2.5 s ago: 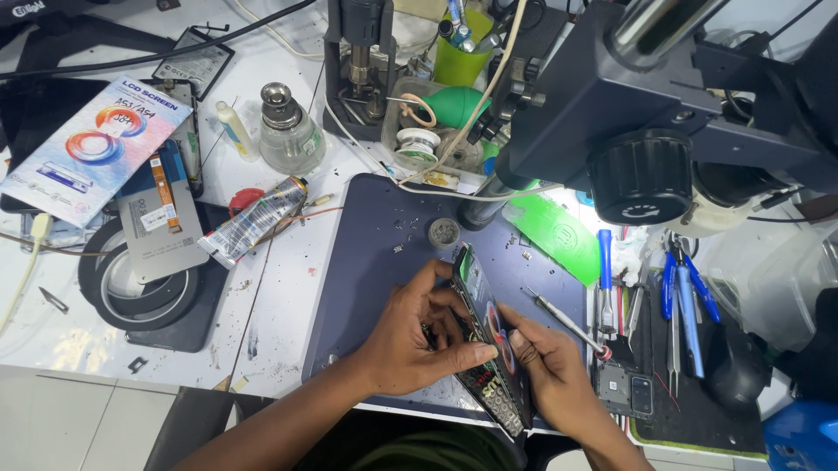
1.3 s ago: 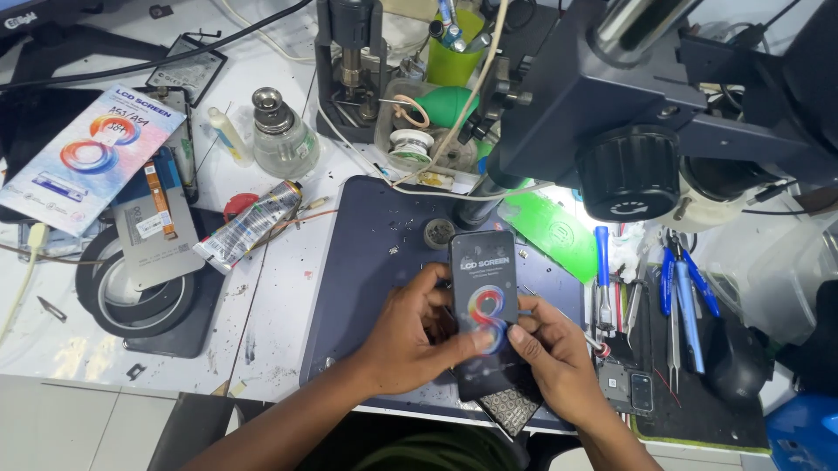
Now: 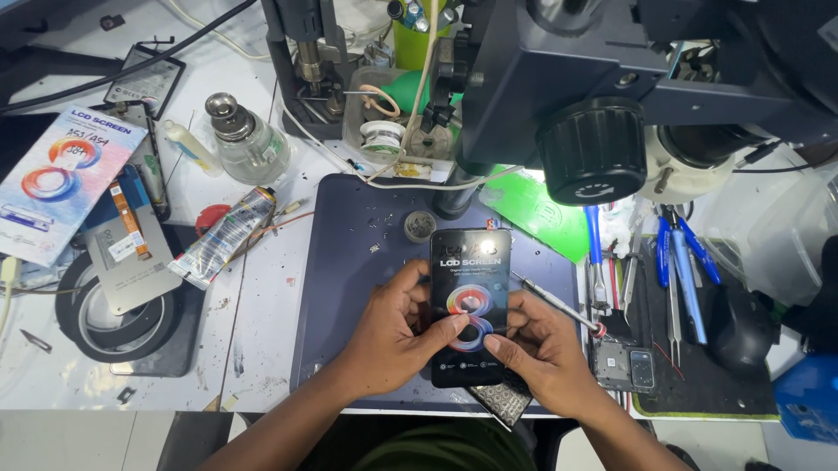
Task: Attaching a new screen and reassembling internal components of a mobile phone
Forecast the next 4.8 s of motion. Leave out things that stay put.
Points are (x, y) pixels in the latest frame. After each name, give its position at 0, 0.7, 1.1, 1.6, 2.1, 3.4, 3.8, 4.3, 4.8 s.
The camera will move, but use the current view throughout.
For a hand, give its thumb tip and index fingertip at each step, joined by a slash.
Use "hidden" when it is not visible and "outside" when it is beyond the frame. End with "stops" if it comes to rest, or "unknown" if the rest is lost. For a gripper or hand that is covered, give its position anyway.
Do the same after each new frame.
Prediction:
new LCD screen panel: (469, 307) (470, 308) (470, 308) (463, 295) (455, 284) (477, 307) stops
left hand: (468, 319)/(459, 284) (468, 319)/(460, 286) (467, 319)/(460, 285) (458, 302)/(450, 273) (451, 293)/(441, 258) (466, 340)/(460, 280) stops
right hand: (487, 339)/(477, 314) (487, 340)/(479, 317) (487, 338)/(479, 316) (482, 355)/(480, 289) (472, 371)/(479, 279) (487, 334)/(468, 304) (487, 341)/(471, 307) (472, 359)/(466, 306) (501, 327)/(473, 302)

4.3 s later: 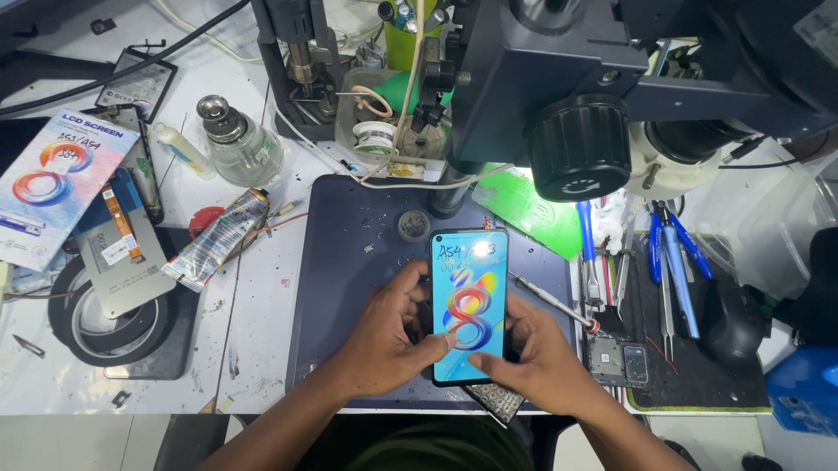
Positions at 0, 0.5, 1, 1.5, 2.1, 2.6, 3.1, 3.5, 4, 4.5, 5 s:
right hand: (465, 355)/(459, 303) (493, 323)/(465, 300) (489, 328)/(464, 305) (483, 335)/(464, 308) (480, 340)/(462, 309) (471, 342)/(461, 304) (483, 339)/(464, 308) (495, 341)/(467, 308) (476, 339)/(462, 310) (491, 337)/(467, 309) (489, 334)/(465, 303)

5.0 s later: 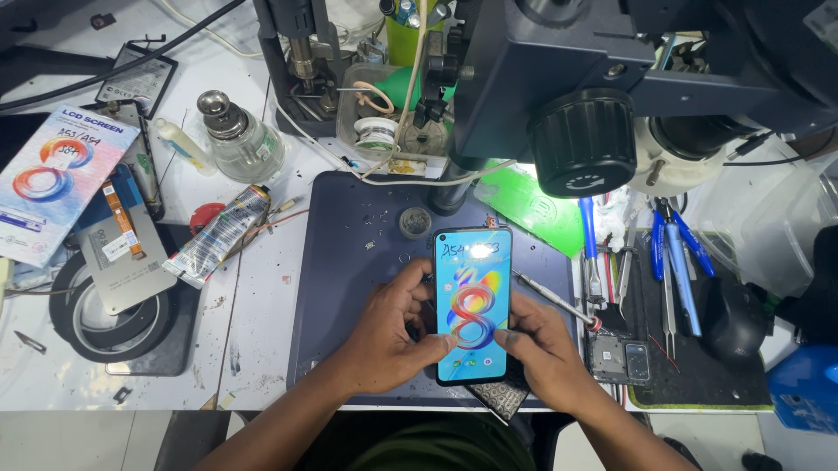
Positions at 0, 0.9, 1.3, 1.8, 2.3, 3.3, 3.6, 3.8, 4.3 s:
left hand: (458, 335)/(455, 276) (458, 335)/(455, 273) (457, 336)/(454, 271) (456, 337)/(457, 274) (462, 326)/(456, 278) (469, 336)/(453, 277) (467, 315)/(454, 276) (450, 293)/(455, 274) (444, 294)/(455, 277)
right hand: (490, 333)/(466, 301) (485, 333)/(466, 302) (491, 331)/(466, 300) (473, 336)/(462, 298) (506, 336)/(473, 297) (489, 345)/(467, 302) stops

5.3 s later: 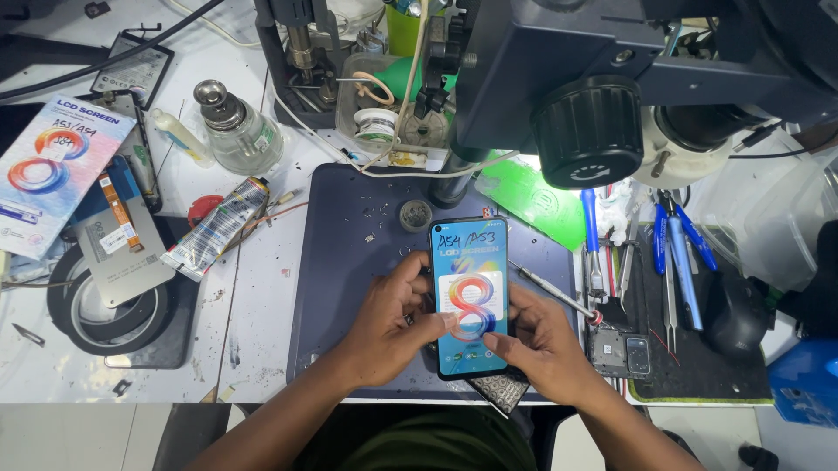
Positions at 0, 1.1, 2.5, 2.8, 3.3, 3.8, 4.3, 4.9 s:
new LCD screen panel: (470, 297) (491, 303) hidden hidden hidden hidden hidden hidden
phone chassis with motherboard: hidden (441, 327) (456, 307) (457, 307) (464, 300) (464, 302) (469, 299) (473, 300)
silver phone battery with yellow edges: hidden hidden (478, 331) (480, 324) (485, 313) (488, 310) (494, 307) (496, 304)
left hand: (459, 316)/(456, 273) (434, 282)/(449, 254) (444, 335)/(432, 286) (443, 335)/(430, 285) (446, 343)/(436, 276) (446, 340)/(438, 275) (449, 336)/(434, 269) (439, 310)/(430, 268)
right hand: (483, 335)/(469, 301) (506, 334)/(488, 296) (447, 310)/(437, 287) (459, 307)/(455, 262) (481, 362)/(493, 279) (487, 353)/(495, 284) (495, 343)/(497, 287) (500, 339)/(497, 287)

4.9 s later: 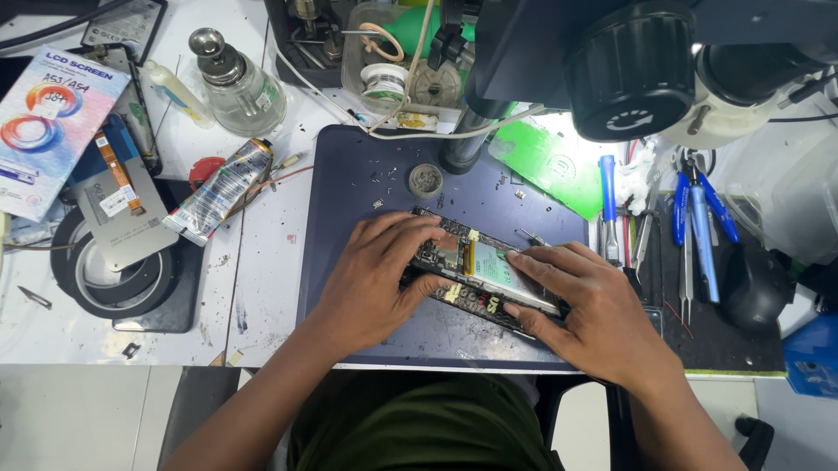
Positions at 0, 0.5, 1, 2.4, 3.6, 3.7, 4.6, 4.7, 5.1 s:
new LCD screen panel: hidden hidden hidden hidden (487, 268) (486, 268) (486, 267) (489, 268) (498, 282)
phone chassis with motherboard: (484, 270) (489, 263) (490, 263) (489, 263) (484, 285) (484, 285) (483, 284) (489, 287) (501, 267)
left hand: (449, 279)/(440, 236) (437, 265)/(433, 234) (435, 264)/(433, 232) (434, 265)/(433, 234) (447, 280)/(433, 242) (446, 280)/(431, 242) (443, 279)/(430, 245) (446, 287)/(429, 246) (439, 273)/(407, 202)
right hand: (512, 309)/(509, 256) (517, 296)/(508, 254) (519, 292)/(509, 253) (521, 290)/(510, 252) (534, 264)/(502, 247) (536, 264)/(504, 247) (538, 265)/(504, 248) (536, 266)/(503, 245) (538, 315)/(549, 277)

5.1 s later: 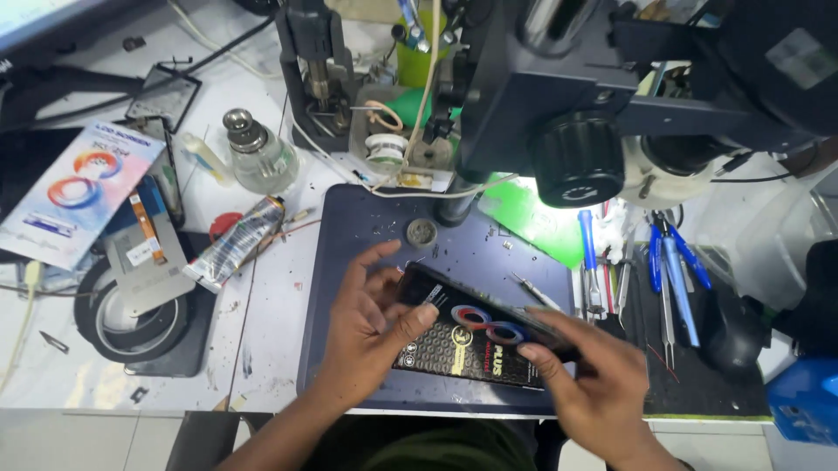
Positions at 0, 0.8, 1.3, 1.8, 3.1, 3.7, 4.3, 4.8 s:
new LCD screen panel: (484, 321) hidden hidden hidden hidden (409, 327) (413, 315) (413, 314)
phone chassis with motherboard: (487, 306) (430, 318) (438, 331) (444, 338) (440, 335) (442, 332) (466, 279) (515, 294)
silver phone battery with yellow edges: hidden (424, 343) (438, 355) (441, 361) (552, 227) stops
left hand: (431, 312)/(403, 249) (403, 301)/(462, 307) (417, 311)/(465, 303) (430, 317)/(471, 353) (420, 314)/(468, 326) (425, 314)/(463, 310) (411, 289)/(435, 288) (400, 279)/(410, 275)
right hand: (522, 351)/(531, 316) (464, 322)/(473, 289) (454, 339)/(462, 302) (450, 352)/(467, 318) (457, 344)/(454, 301) (467, 353)/(483, 327) (481, 357)/(488, 284) (543, 348)/(524, 276)

